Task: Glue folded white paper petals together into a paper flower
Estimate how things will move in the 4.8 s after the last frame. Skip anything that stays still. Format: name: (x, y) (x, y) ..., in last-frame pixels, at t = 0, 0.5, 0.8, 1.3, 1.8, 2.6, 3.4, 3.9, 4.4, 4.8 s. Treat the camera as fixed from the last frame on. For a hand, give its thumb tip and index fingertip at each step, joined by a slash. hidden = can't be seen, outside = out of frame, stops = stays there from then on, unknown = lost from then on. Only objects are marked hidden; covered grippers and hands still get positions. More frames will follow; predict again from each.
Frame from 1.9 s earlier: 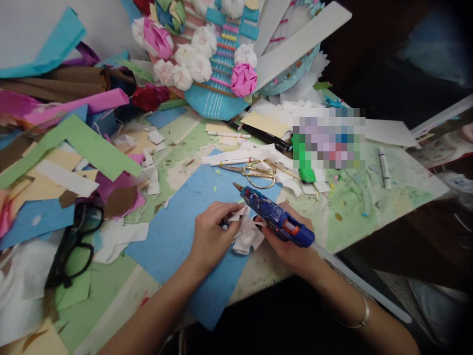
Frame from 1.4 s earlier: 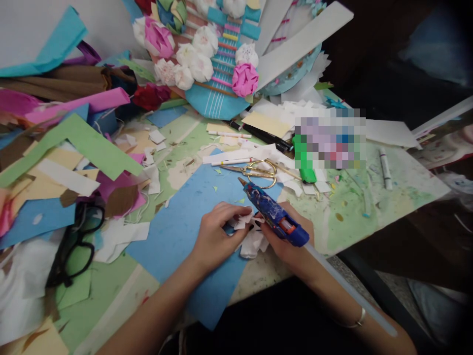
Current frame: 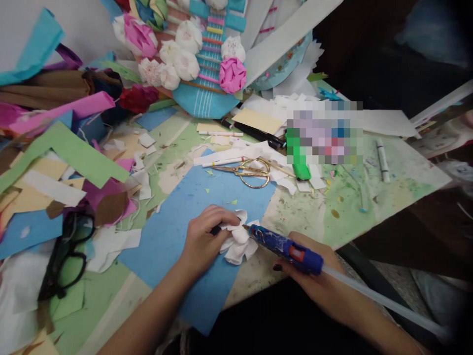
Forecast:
blue hot glue gun: (287, 248) (287, 251) (289, 253) (301, 258) (306, 241) (270, 202) (272, 204) (269, 204) (267, 208) (267, 211)
white paper flower: (239, 240) (239, 240) (239, 240) (239, 238) (237, 227) (241, 224) stops
left hand: (229, 223)/(240, 228) (230, 224)/(240, 228) (230, 226)/(240, 228) (232, 227)/(240, 224) (226, 222)/(228, 217) (228, 221)/(240, 218) (232, 224)/(244, 206) (233, 224)/(245, 223) (231, 226)/(246, 230) (234, 224)/(245, 214)
right hand: (282, 258)/(285, 266) (283, 260)/(286, 268) (280, 260)/(289, 267) (287, 264)/(286, 263) (269, 246)/(277, 242) (253, 214)/(258, 210) (255, 216)/(259, 210) (253, 216)/(258, 213) (254, 220)/(257, 215) (257, 225)/(256, 219)

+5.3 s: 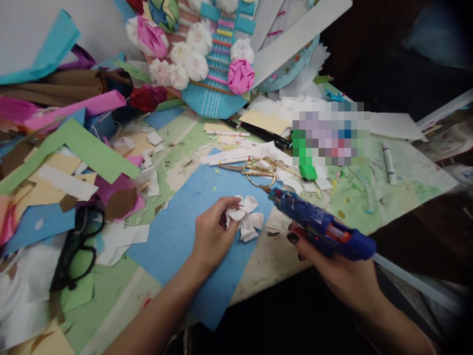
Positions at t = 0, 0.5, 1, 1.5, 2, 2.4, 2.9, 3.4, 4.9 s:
blue hot glue gun: (319, 225) (287, 230) (283, 228) (285, 229) (314, 224) (271, 198) (261, 193) (260, 190) (264, 191)
white paper flower: (245, 217) (244, 217) (244, 218) (245, 218) (244, 214) (242, 223) (238, 213) (239, 219) (249, 229)
left hand: (236, 214)/(241, 204) (238, 213)/(240, 205) (239, 214)/(239, 205) (240, 215)/(242, 206) (232, 212)/(235, 207) (231, 221)/(232, 220) (231, 216)/(231, 196) (230, 210)/(235, 203) (237, 218)/(251, 218)
right hand: (292, 237)/(291, 234) (276, 241)/(279, 241) (274, 240)/(276, 239) (278, 241)/(278, 240) (287, 233)/(291, 231) (255, 216)/(262, 210) (255, 205)/(255, 201) (255, 202)/(258, 200) (252, 205)/(250, 199)

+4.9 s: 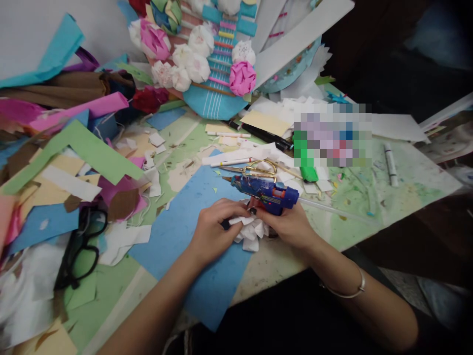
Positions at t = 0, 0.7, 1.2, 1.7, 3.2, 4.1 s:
blue hot glue gun: (265, 192) (298, 233) (290, 231) (289, 232) (273, 207) (278, 216)
white paper flower: (250, 231) (248, 222) (246, 222) (247, 222) (248, 219) (247, 223)
left hand: (238, 220)/(251, 220) (237, 216)/(244, 210) (235, 216)/(244, 209) (236, 215)/(245, 209) (238, 215)/(243, 211) (243, 215)/(251, 211)
right hand: (253, 207)/(251, 201) (288, 241)/(297, 246) (281, 236)/(294, 243) (284, 237)/(296, 244) (263, 218)/(267, 212) (270, 226)/(267, 222)

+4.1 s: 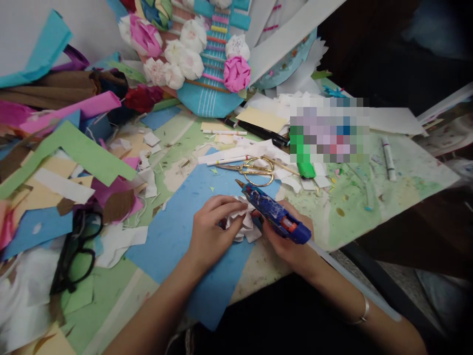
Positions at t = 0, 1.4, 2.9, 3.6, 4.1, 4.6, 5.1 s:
blue hot glue gun: (276, 213) (294, 235) (292, 235) (306, 220) (271, 216) (262, 222) (270, 218)
white paper flower: (244, 221) (242, 223) (242, 224) (240, 221) (239, 224) (239, 228) (241, 235)
left hand: (240, 214)/(248, 209) (230, 215)/(239, 224) (232, 216)/(237, 219) (228, 213)/(237, 203) (237, 223)/(246, 214) (236, 221)/(246, 213) (234, 227)/(247, 228)
right hand: (267, 224)/(264, 220) (282, 242)/(297, 253) (282, 239)/(290, 246) (274, 230)/(279, 228) (247, 237)/(262, 225) (246, 240)/(259, 230) (260, 231)/(264, 226)

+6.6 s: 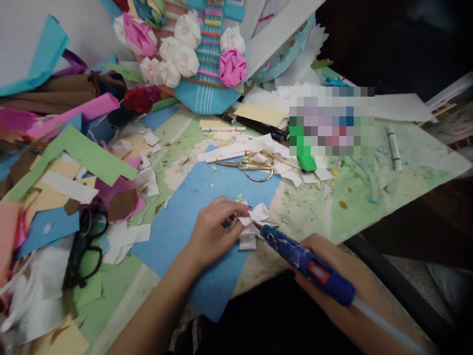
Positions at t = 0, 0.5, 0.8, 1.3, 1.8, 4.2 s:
blue hot glue gun: (303, 261) (293, 248) (291, 247) (296, 249) (319, 259) (410, 190)
white paper flower: (251, 225) (250, 226) (251, 226) (252, 226) (252, 227) (190, 198)
left hand: (238, 219)/(249, 220) (237, 220)/(249, 222) (237, 221)/(249, 223) (237, 220)/(249, 222) (239, 217)/(252, 200) (181, 182)/(172, 176)
right hand: (299, 265)/(304, 274) (291, 252)/(300, 263) (292, 253)/(302, 262) (296, 254)/(307, 266) (302, 257)/(310, 267) (385, 202)/(415, 204)

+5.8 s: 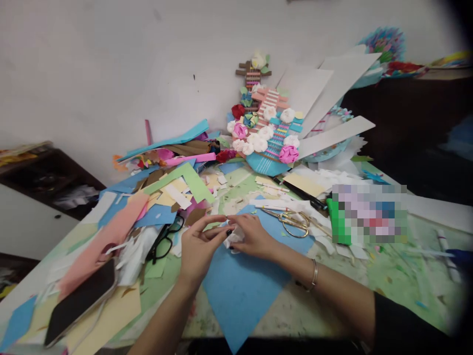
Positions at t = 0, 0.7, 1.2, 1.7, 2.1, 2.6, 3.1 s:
white paper flower: (234, 236) (262, 197) (266, 203) (253, 213) (262, 223) (265, 223) (260, 216)
right hand: (232, 245)/(227, 221) (262, 203)/(258, 191) (267, 217)/(277, 189) (277, 213)/(275, 192) (269, 214)/(262, 210) (274, 214)/(264, 212) (276, 210)/(268, 208)

